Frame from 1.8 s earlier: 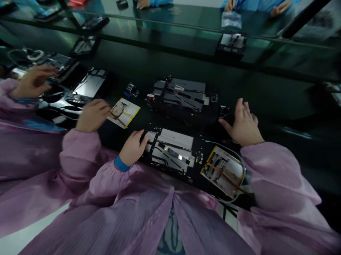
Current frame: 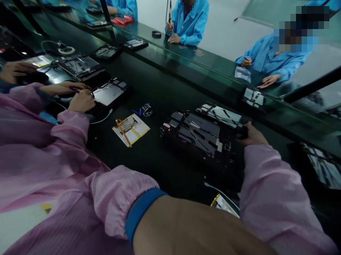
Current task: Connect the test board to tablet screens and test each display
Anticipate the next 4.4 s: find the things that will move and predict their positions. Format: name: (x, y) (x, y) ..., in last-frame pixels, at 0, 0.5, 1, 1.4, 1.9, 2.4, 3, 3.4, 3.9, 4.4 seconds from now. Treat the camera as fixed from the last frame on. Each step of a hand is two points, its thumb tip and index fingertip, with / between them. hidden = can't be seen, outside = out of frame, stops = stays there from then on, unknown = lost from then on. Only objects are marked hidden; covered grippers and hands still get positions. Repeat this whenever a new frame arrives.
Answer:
tablet screen with ribbon cables: (221, 116) (212, 122) stops
tablet screen with ribbon cables: (197, 133) (197, 133) (201, 143) (176, 191) (169, 187) (168, 187) (174, 186) (173, 186) stops
yellow-edged test board with flex cables: (224, 206) (224, 206) (224, 206) (224, 206) (224, 206) (222, 228) (233, 233) stops
blue pen-like tool: hidden hidden (112, 149) (112, 149) (134, 155) (151, 139) (147, 145) stops
right hand: (248, 112)/(235, 121) (247, 139)/(244, 136) (232, 175)/(232, 165) (204, 223)/(210, 216) (194, 221)/(200, 207) (219, 236)/(224, 220) (181, 221)/(181, 204) (173, 214)/(177, 193) (190, 202)/(188, 193) (200, 208)/(197, 207)

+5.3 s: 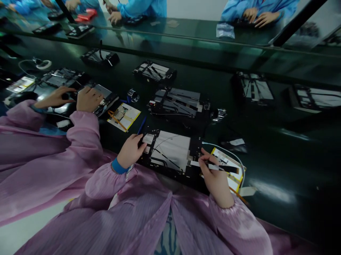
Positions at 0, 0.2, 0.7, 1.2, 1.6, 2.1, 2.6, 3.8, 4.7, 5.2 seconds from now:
tablet screen with ribbon cables: (170, 152) (171, 151) (167, 148) (188, 175) (171, 158) stops
yellow-edged test board with flex cables: (229, 172) (229, 172) (229, 172) (229, 172) (229, 172) (221, 171) (228, 171) stops
left hand: (143, 143)/(144, 136) (144, 142)/(144, 137) (137, 133)/(138, 133) (141, 175)/(144, 179) (134, 154)/(142, 153) (183, 154)/(192, 152) (219, 158)/(217, 159) (209, 159)/(203, 159) stops
right hand: (201, 159)/(200, 161) (202, 158)/(202, 161) (211, 159)/(210, 162) (223, 146)/(214, 145) (202, 151)/(203, 147) (220, 165)/(221, 163) (225, 178)/(226, 178) (217, 177)/(217, 176) (215, 178)/(215, 176) (215, 177)/(214, 176)

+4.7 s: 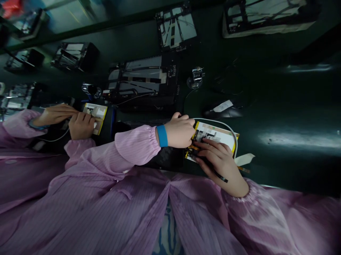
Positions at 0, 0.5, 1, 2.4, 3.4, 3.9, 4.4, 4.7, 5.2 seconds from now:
yellow-edged test board with flex cables: (213, 144) (213, 144) (213, 144) (210, 153) (190, 182) (193, 165) (193, 156) (193, 154) (193, 152)
left hand: (189, 137)/(187, 139) (190, 135)/(185, 139) (190, 135)/(185, 140) (188, 144)/(191, 147) (210, 165)/(200, 163) (200, 165)/(189, 165) (198, 165)/(194, 169) (198, 163)/(193, 167) (198, 160)/(192, 163)
right hand: (198, 158)/(197, 156) (197, 158)/(196, 156) (197, 157)/(196, 155) (197, 162)/(193, 156) (217, 175)/(212, 181) (204, 162)/(204, 170) (200, 161)/(198, 168) (199, 161)/(197, 167) (199, 162)/(197, 166)

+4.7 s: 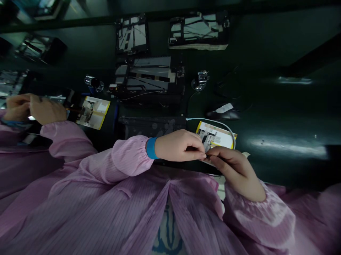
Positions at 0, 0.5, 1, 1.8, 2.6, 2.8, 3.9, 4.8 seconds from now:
left hand: (205, 157)/(200, 161) (205, 155)/(199, 158) (206, 155)/(202, 157) (206, 156)/(200, 158) (205, 154)/(201, 157) (206, 154)/(201, 157) (205, 153)/(202, 156) (203, 151)/(199, 154)

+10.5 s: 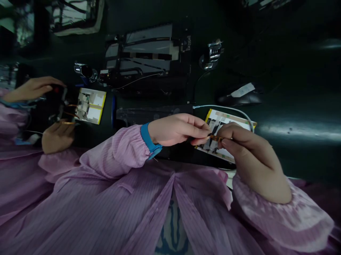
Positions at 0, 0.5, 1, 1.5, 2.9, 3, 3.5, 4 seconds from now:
left hand: (212, 136)/(203, 141) (220, 145)/(207, 142) (213, 146)/(212, 144) (212, 150)/(211, 148) (209, 148)/(206, 147) (209, 149)/(206, 148) (206, 148)/(201, 147) (205, 144)/(200, 147)
right hand: (220, 137)/(220, 150) (220, 139)/(220, 151) (220, 141)/(218, 154) (218, 143)/(218, 154) (214, 147)/(214, 153) (214, 148)/(214, 154) (212, 148)/(211, 153) (211, 145)/(211, 148)

